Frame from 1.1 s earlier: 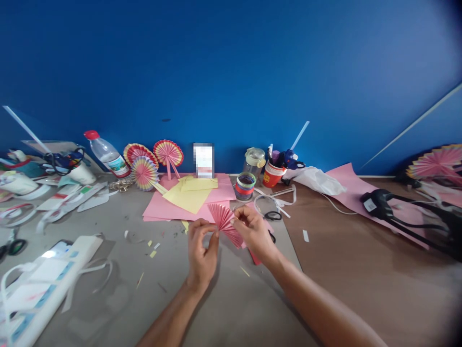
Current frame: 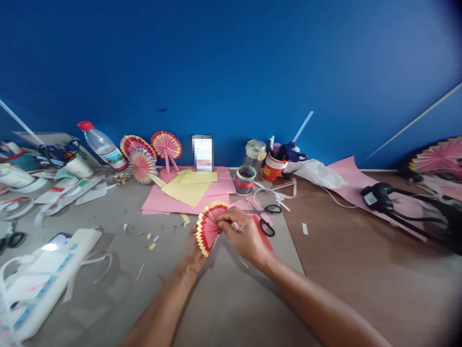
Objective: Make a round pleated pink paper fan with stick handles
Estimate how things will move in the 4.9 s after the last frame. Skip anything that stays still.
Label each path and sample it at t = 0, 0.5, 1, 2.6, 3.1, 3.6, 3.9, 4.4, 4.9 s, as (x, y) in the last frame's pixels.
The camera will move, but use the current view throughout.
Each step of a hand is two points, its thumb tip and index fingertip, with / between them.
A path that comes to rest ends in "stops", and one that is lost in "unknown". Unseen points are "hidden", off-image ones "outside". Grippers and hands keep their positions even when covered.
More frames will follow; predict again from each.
pleated pink paper fan with red and yellow rim: (212, 226) (219, 229) (219, 229) (227, 222) (230, 211) (230, 207) (219, 206) (219, 204) (227, 210)
left hand: (212, 219)/(217, 220) (219, 224)/(217, 223) (219, 223)/(219, 224) (215, 218)/(215, 217) (215, 218)/(213, 225) (217, 221)/(216, 221) (206, 216)/(208, 214) (216, 222)/(217, 216) (221, 221)/(219, 216)
right hand: (222, 222)/(217, 225) (225, 223)/(221, 229) (225, 221)/(220, 226) (228, 217)/(226, 220) (234, 205)/(228, 208) (238, 205)/(233, 202) (236, 205)/(232, 204) (217, 242)/(209, 222) (237, 205)/(234, 206)

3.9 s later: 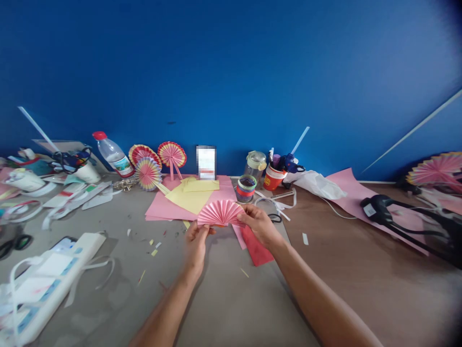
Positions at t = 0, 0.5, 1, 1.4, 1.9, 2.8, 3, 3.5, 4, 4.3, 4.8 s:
pleated pink paper fan with red and yellow rim: (221, 214) (221, 212) (228, 218) (226, 212) (222, 214) (219, 220) (218, 222) (214, 231) (219, 219) (223, 213) (223, 212)
left hand: (209, 223)/(210, 222) (218, 229)/(219, 224) (223, 229)/(221, 223) (222, 228)/(219, 227) (224, 230)/(222, 230) (203, 219)/(197, 209) (207, 222)/(202, 210) (199, 217)/(198, 219) unknown
right hand: (238, 214)/(234, 212) (219, 249)/(211, 229) (238, 213)/(236, 214) (241, 208)/(240, 208) (238, 212)/(238, 214) (232, 223)/(233, 221) (229, 226)/(230, 224) (226, 230)/(226, 229) (235, 218)/(236, 219) (238, 215)/(238, 215) (238, 214)/(240, 216)

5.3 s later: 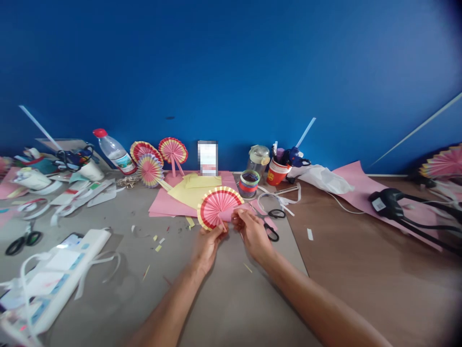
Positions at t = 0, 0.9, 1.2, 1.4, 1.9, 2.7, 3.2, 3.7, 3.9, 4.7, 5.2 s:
pleated pink paper fan with red and yellow rim: (220, 207) (232, 211) (232, 213) (230, 211) (229, 212) (223, 217) (221, 209) (212, 209) (212, 207) (206, 201) (221, 205)
left hand: (226, 224)/(224, 224) (233, 235)/(233, 233) (237, 235)/(235, 233) (233, 231)/(231, 230) (234, 233)/(232, 231) unknown
right hand: (239, 209)/(237, 212) (231, 216)/(238, 228) (231, 217)/(237, 228) (229, 217)/(233, 226) (238, 216)/(231, 210) (234, 215)/(230, 217) (242, 213)/(237, 206) (231, 226)/(223, 226) (227, 234)/(217, 229) (229, 232)/(224, 230) (231, 223)/(231, 220)

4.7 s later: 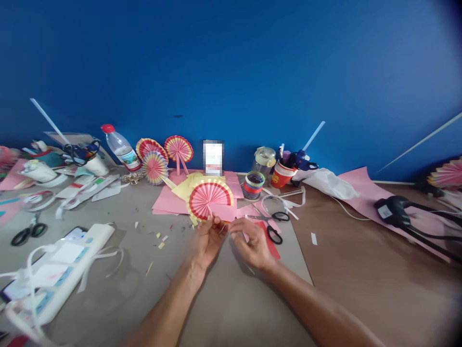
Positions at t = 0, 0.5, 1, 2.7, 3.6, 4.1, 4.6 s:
pleated pink paper fan with red and yellow rim: (211, 200) (226, 205) (227, 209) (228, 215) (234, 227) (232, 223) (234, 222)
left hand: (215, 216)/(215, 216) (225, 222)/(226, 223) (229, 224)/(230, 224) unknown
right hand: (234, 233)/(229, 231) (236, 223)/(235, 221) (233, 223)/(232, 226) (233, 222)/(235, 227) (239, 229)/(236, 201) (238, 218)/(236, 206) (238, 216)/(238, 206)

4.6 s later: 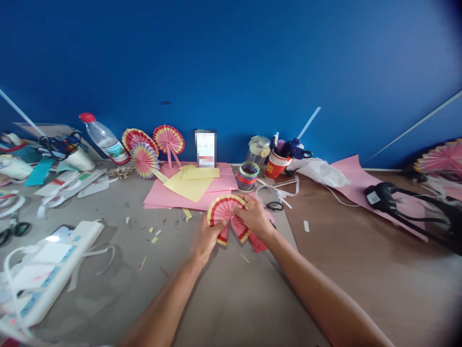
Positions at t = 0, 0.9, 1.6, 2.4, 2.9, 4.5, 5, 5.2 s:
pleated pink paper fan with red and yellow rim: (228, 214) (231, 208) (233, 207) (236, 206) (238, 208) (228, 202) (232, 205) (234, 207)
left hand: (230, 220)/(229, 211) (234, 221)/(233, 220) (237, 219)/(240, 229) (239, 221)/(241, 234) (244, 223)/(242, 239) (234, 219)/(233, 234) (238, 222)/(236, 240) (239, 224)/(237, 241)
right hand: (232, 208)/(232, 198) (238, 200)/(240, 194) (240, 199)/(243, 194) (243, 197)/(245, 194) (242, 196)/(245, 194) (240, 197)/(236, 200) (243, 194)/(239, 199) (245, 193)/(239, 198)

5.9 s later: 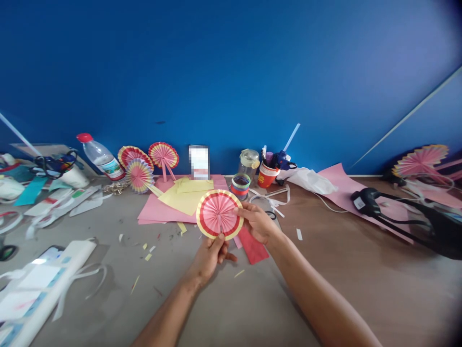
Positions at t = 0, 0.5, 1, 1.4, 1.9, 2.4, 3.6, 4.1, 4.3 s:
pleated pink paper fan with red and yellow rim: (219, 215) (219, 214) (217, 214) (213, 213) (209, 212) (206, 211) (217, 215) stops
left hand: (226, 232)/(227, 248) (226, 231)/(227, 244) (225, 230)/(227, 245) (222, 228)/(225, 242) (220, 228)/(224, 240) (217, 226)/(222, 238) (227, 231)/(230, 244) (230, 235)/(233, 256) (229, 235)/(232, 255)
right hand: (233, 208)/(229, 208) (235, 206)/(235, 207) (242, 204)/(241, 201) (235, 204)/(237, 214) (231, 208)/(234, 218) (231, 222)/(228, 223) (221, 218)/(221, 226) (222, 218)/(223, 232) (221, 220)/(223, 235)

